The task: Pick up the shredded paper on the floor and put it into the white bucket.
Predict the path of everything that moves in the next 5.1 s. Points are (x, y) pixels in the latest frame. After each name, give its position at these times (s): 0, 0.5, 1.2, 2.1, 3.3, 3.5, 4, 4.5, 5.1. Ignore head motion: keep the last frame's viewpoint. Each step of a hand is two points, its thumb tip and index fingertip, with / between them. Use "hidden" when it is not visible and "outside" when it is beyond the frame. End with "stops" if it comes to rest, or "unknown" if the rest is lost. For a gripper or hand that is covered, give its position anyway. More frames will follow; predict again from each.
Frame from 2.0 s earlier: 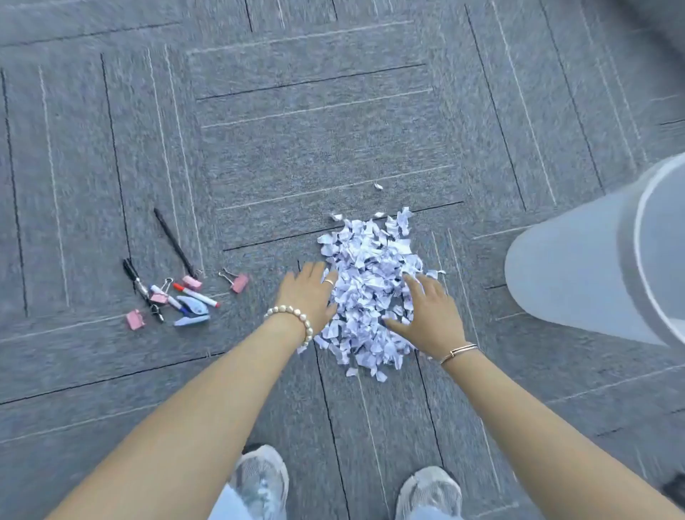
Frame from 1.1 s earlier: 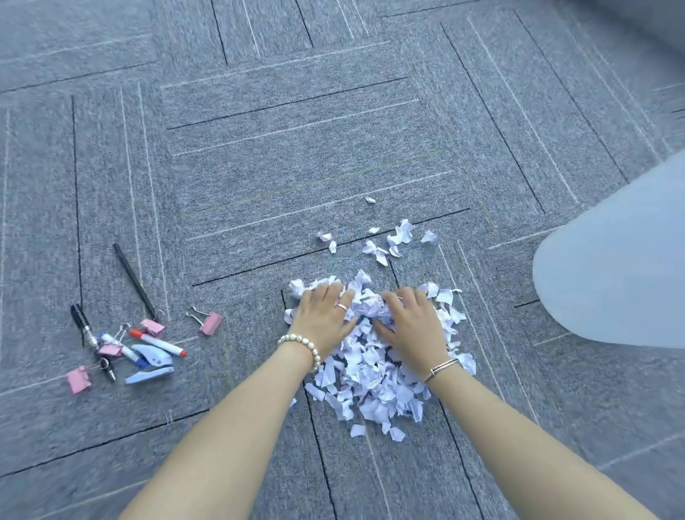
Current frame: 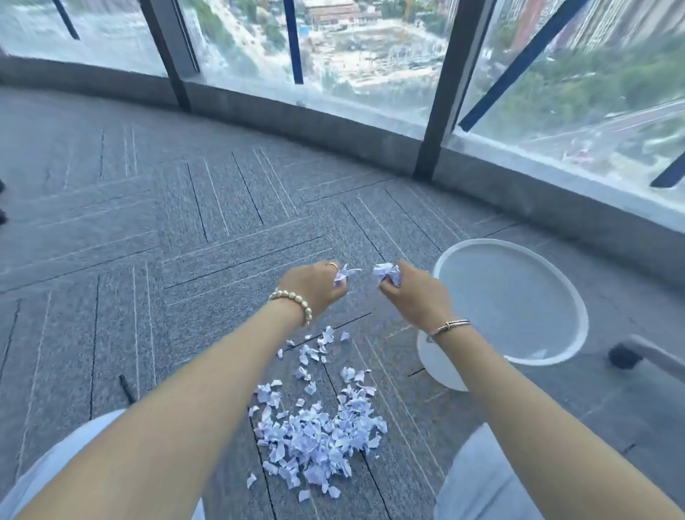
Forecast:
shredded white paper: (366, 274) (512, 270) (319, 432) (319, 432) (319, 432) (318, 433) (318, 427) (316, 438) (319, 440)
left hand: (345, 271)/(334, 267) (515, 264)/(500, 258) (514, 289)/(503, 270) (330, 275)/(321, 265) (291, 353)/(286, 330) (293, 367)/(293, 349) (284, 374)/(283, 355) (301, 439)/(304, 415) (308, 462)/(304, 423)
right hand: (387, 279)/(397, 283) (517, 273)/(521, 279) (498, 306)/(528, 284) (326, 318)/(332, 305) (293, 349)/(295, 316) (297, 360)/(298, 341) (317, 355)/(323, 326) (315, 447)/(309, 406) (319, 459)/(315, 403)

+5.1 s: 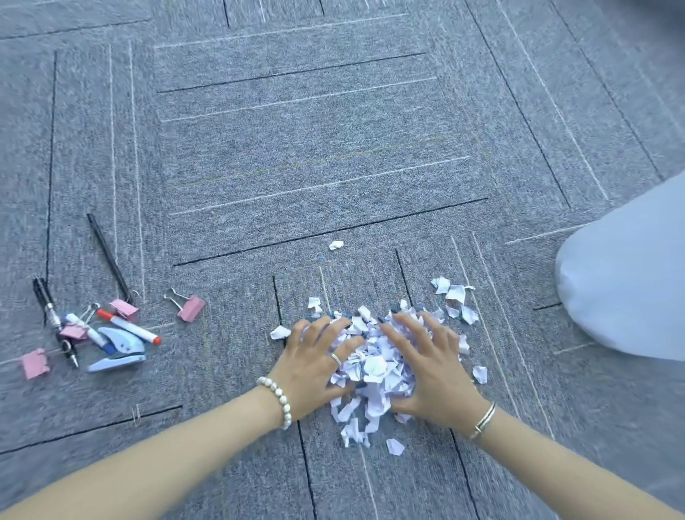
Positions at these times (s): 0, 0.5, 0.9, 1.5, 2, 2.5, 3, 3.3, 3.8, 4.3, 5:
shredded white paper: (374, 367) (381, 335) (432, 243) outside hidden outside outside outside outside outside (372, 353)
left hand: (357, 396)/(357, 341) (345, 325)/(361, 314) (403, 256)/(392, 238) outside/(624, 23) unknown
right hand: (379, 403)/(381, 320) (416, 352)/(398, 327) (439, 257)/(449, 248) outside unknown

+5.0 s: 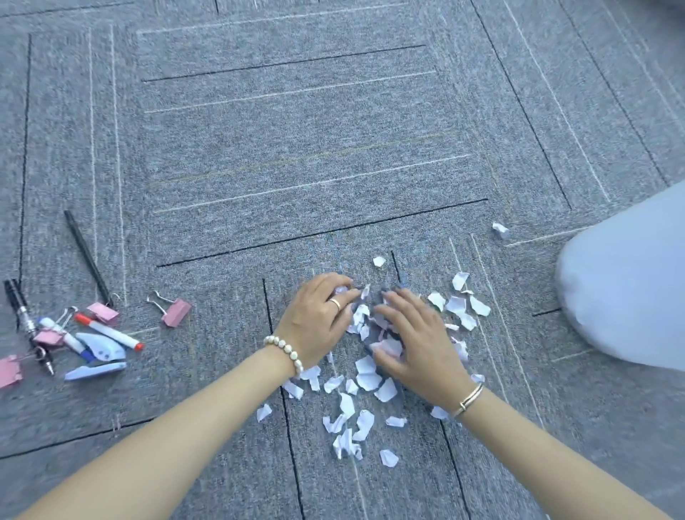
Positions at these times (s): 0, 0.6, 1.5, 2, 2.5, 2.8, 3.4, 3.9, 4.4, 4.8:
shredded white paper: (366, 359) (372, 377) (405, 379) (409, 359) (398, 355) (396, 365) (360, 359) (364, 334) (466, 236) outside
left hand: (353, 305)/(354, 299) (313, 360)/(298, 310) (404, 408)/(399, 352) (397, 334)/(382, 330) (368, 303)/(356, 305) (360, 308)/(347, 309) (352, 329)/(348, 321) (370, 329)/(352, 323) (554, 228)/(496, 220) unknown
right hand: (368, 345)/(372, 305) (411, 356)/(429, 293) (446, 351)/(448, 305) (468, 262)/(491, 227) (420, 332)/(423, 307) (412, 338)/(421, 295) (387, 422)/(389, 371) (394, 352)/(413, 365) (549, 195)/(570, 230) outside

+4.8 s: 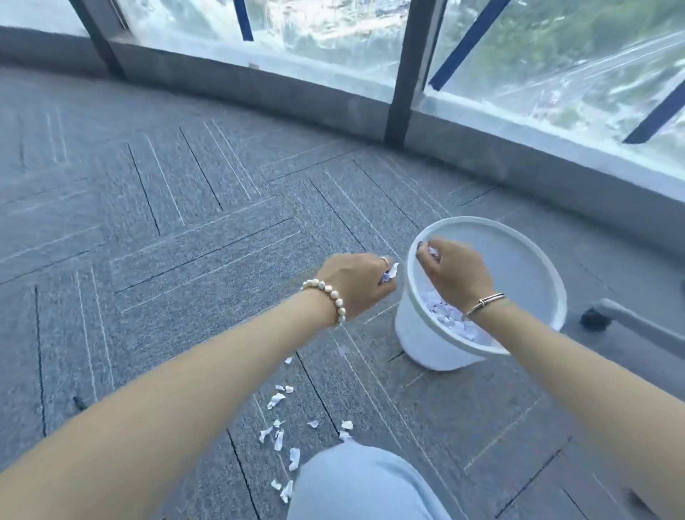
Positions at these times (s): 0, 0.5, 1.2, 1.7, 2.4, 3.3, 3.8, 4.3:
shredded white paper: (392, 272) (455, 318) (291, 439) (291, 439) (291, 439) (299, 439) (298, 446) (296, 450)
left hand: (398, 268)/(380, 274) (504, 269)/(476, 250) (499, 258)/(488, 238) (363, 217)/(358, 211) (299, 371)/(293, 346) (319, 482)/(316, 439) (312, 454)/(309, 425) (308, 449)/(306, 414)
right hand: (424, 244)/(435, 265) (504, 260)/(509, 266) (508, 246)/(513, 278) (373, 197)/(378, 218) (319, 364)/(331, 342) (321, 447)/(314, 420) (325, 441)/(325, 407) (308, 447)/(302, 416)

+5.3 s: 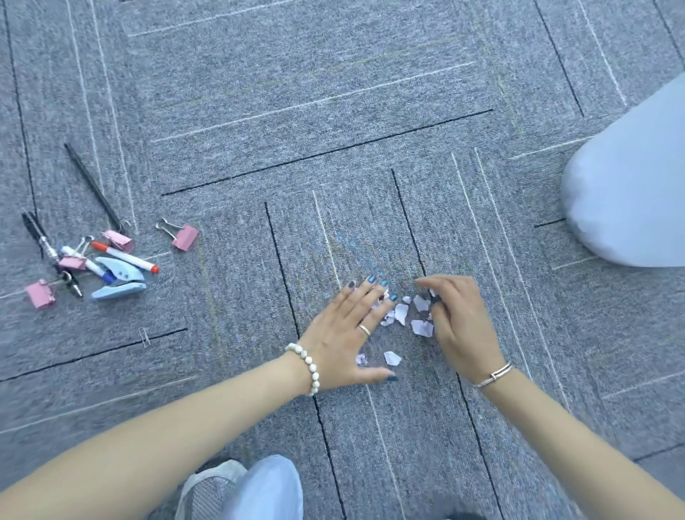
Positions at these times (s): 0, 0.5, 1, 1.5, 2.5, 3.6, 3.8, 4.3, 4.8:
shredded white paper: (398, 316) (405, 314) (400, 320) (328, 246) (327, 251) (302, 250) (304, 252) (304, 255) (315, 248)
left hand: (395, 366)/(389, 293) (373, 302)/(385, 292) (363, 227)/(360, 228) (334, 239)/(327, 254) (327, 245)/(323, 252) (307, 241)/(302, 254) (309, 243)/(302, 255) (309, 246)/(307, 253) (318, 240)/(314, 253)
right hand: (437, 297)/(417, 278) (413, 325)/(428, 287) (386, 332)/(407, 290) (390, 280)/(405, 285) (367, 359)/(387, 339) (331, 289)/(349, 279) (329, 286)/(336, 266) (333, 273)/(354, 272) (369, 344)/(368, 312)

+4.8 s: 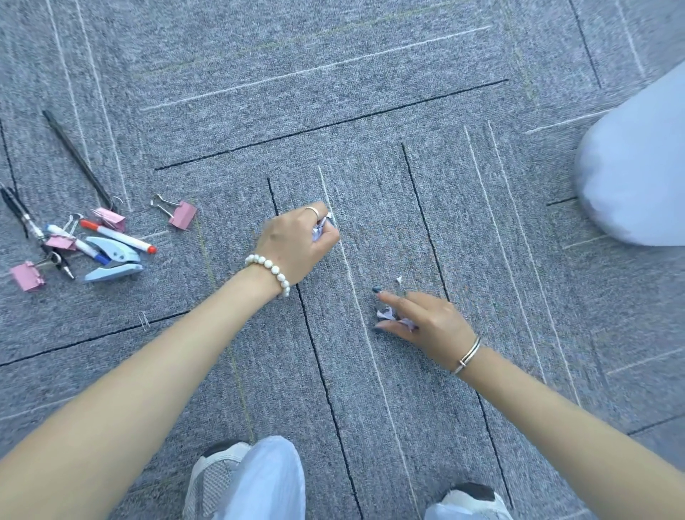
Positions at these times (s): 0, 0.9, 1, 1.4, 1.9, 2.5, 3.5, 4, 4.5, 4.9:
shredded white paper: (322, 226) (326, 234) (325, 234) (330, 238) (386, 176) outside outside stops
left hand: (326, 218)/(321, 232) (337, 227)/(331, 237) (333, 228)/(329, 234) (339, 228)/(333, 239) (404, 162)/(389, 177) unknown
right hand: (379, 325)/(378, 292) (392, 280)/(403, 277) (392, 281)/(405, 281) (392, 282)/(410, 283) (481, 187)/(502, 189) unknown

